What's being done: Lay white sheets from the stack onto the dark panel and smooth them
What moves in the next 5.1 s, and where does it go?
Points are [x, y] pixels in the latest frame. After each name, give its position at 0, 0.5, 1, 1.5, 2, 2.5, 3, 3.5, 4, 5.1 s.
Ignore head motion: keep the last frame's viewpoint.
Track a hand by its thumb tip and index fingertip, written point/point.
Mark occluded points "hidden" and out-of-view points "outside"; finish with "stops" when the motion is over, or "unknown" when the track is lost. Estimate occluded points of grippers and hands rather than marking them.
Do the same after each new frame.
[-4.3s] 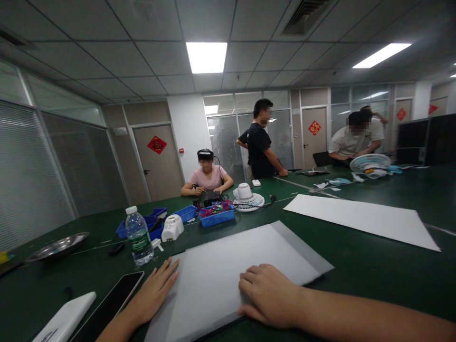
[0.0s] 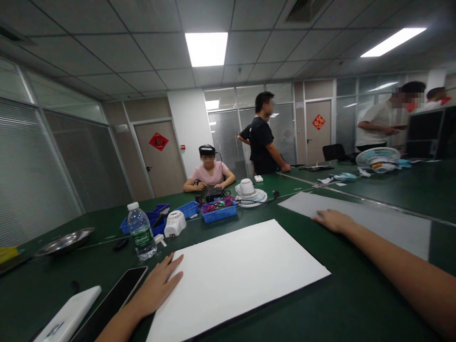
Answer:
dark glossy panel: hidden hidden hidden hidden [243, 290] [243, 273] [265, 241] [350, 221] [353, 218] [230, 267]
opaque white sheet: [235, 274] [235, 274] [235, 274] [235, 274] [238, 264] [241, 254] [258, 232] [425, 204] hidden [375, 218]
translucent white sheet: [360, 219] [301, 241] [241, 271] [235, 275] [238, 263] [241, 253] hidden hidden hidden [370, 214]
left hand: [181, 272]/[182, 256] [178, 272]/[180, 257] [177, 272]/[177, 256] [180, 276]/[180, 257] [171, 270]/[178, 257] [181, 272]/[182, 256] [180, 273]/[179, 251] [178, 274]/[176, 254] [178, 273]/[176, 254] [183, 272]/[182, 257]
right hand: [315, 218]/[318, 213] [268, 252]/[269, 252] [246, 328]/[236, 310] [246, 334]/[232, 299] [256, 319]/[241, 306] [262, 277]/[248, 272] [281, 232]/[271, 230] [337, 198]/[335, 196] [333, 191]/[322, 188] [304, 217]/[309, 204]

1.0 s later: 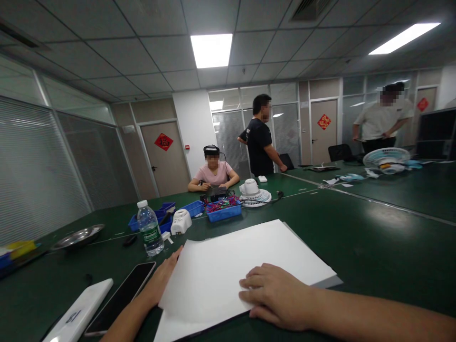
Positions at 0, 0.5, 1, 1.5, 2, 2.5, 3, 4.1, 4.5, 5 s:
dark glossy panel: hidden hidden [248, 286] [249, 270] [271, 239] [356, 221] [359, 219] [236, 264] stops
opaque white sheet: [239, 271] [239, 271] [244, 261] [247, 251] [264, 231] [432, 206] hidden [381, 219] stops
translucent white sheet: [246, 269] [240, 272] [243, 261] [246, 251] hidden hidden hidden [377, 215] [380, 219] [314, 236]
right hand: [252, 320]/[242, 304] [253, 326]/[238, 294] [262, 311]/[247, 299] [267, 273]/[254, 267] [286, 230]/[277, 228] [343, 199]/[340, 196] [338, 192]/[327, 188] [309, 217]/[314, 204] [322, 218]/[329, 213] unknown

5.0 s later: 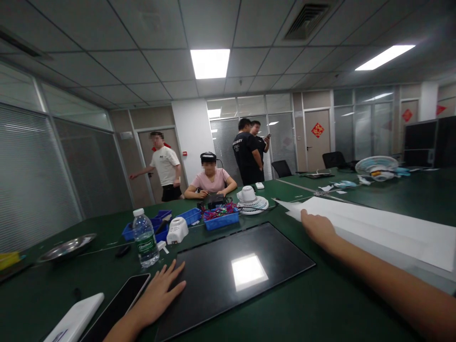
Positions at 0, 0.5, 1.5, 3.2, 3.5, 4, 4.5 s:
opaque white sheet: [378, 229] [378, 229] [364, 229] [234, 266] stops
translucent white sheet: hidden hidden [449, 252] hidden [290, 251] [237, 269] [234, 265]
translucent white sheet: [310, 243] [237, 264] [234, 269] hidden hidden hidden hidden
left hand: [185, 281]/[183, 263] [179, 266]/[179, 259] [184, 279]/[184, 264] [183, 278]/[183, 265] [182, 275]/[181, 262] [184, 277]/[181, 263] [186, 281]/[182, 263]

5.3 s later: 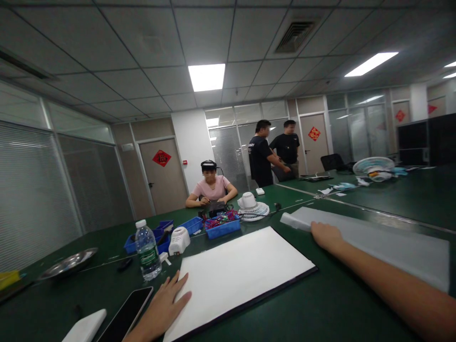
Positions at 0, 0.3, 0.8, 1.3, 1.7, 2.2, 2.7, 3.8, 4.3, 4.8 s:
dark glossy panel: [249, 302] [249, 302] hidden hidden hidden [241, 281] [240, 275] [342, 245] [304, 261] [271, 276]
opaque white sheet: [237, 276] [237, 276] [237, 276] [237, 276] [237, 276] [237, 260] [240, 258] [322, 214] [334, 218] [348, 222]
translucent white sheet: [367, 240] [328, 238] [248, 278] [236, 273] [236, 274] [237, 259] [237, 257] hidden hidden [343, 222]
left hand: [190, 293]/[186, 275] [189, 293]/[185, 276] [190, 290]/[184, 274] [190, 291]/[184, 273] [187, 295]/[186, 274] [179, 291]/[186, 272] [186, 292]/[190, 272] [187, 287]/[182, 269] stops
right hand: [310, 234]/[313, 228] [286, 234]/[286, 226] [256, 296]/[250, 273] [259, 313]/[248, 287] [259, 309]/[249, 278] [268, 281]/[251, 274] [271, 272]/[257, 267] [352, 226]/[347, 217] unknown

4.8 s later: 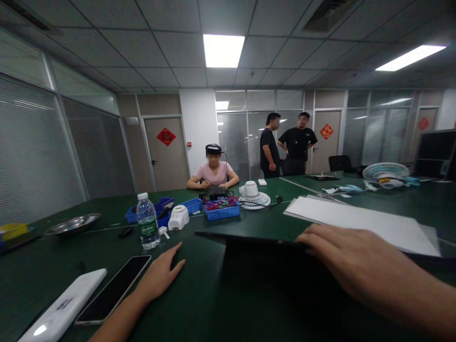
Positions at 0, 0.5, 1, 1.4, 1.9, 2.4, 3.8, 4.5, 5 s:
dark glossy panel: [272, 263] [236, 271] [233, 268] [233, 268] [233, 268] [233, 268] hidden hidden hidden
opaque white sheet: [356, 219] [356, 219] [356, 219] [356, 219] [356, 219] [356, 219] [356, 219] [356, 219] [380, 235]
translucent white sheet: [356, 219] [356, 219] [360, 223] [356, 231] [244, 260] [238, 267] [225, 273] hidden hidden
translucent white sheet: hidden hidden hidden hidden [367, 226] [367, 226] [303, 234] [234, 265] [234, 265]
left hand: [184, 260]/[181, 245] [186, 263]/[187, 251] [178, 260]/[175, 254] [182, 262]/[179, 251] [179, 261]/[178, 251] [185, 267]/[183, 252] [187, 261]/[183, 249] stops

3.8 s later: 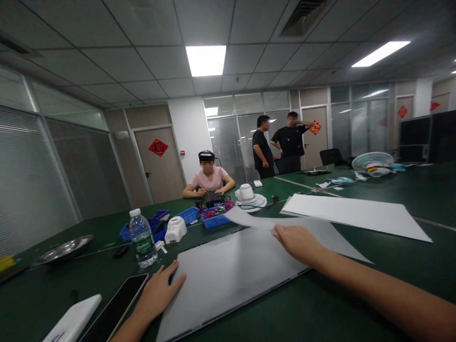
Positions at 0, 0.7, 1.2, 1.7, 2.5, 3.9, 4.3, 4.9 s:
opaque white sheet: [353, 213] [353, 213] [368, 226] [325, 240] [235, 270] [233, 276] stops
translucent white sheet: [296, 234] [233, 273] [233, 273] [233, 273] hidden hidden hidden hidden
translucent white sheet: hidden hidden [354, 216] [354, 216] [354, 216] [286, 233] [256, 266] [237, 270]
right hand: [275, 239]/[279, 236] [295, 227]/[292, 217] [314, 224]/[318, 219] unknown

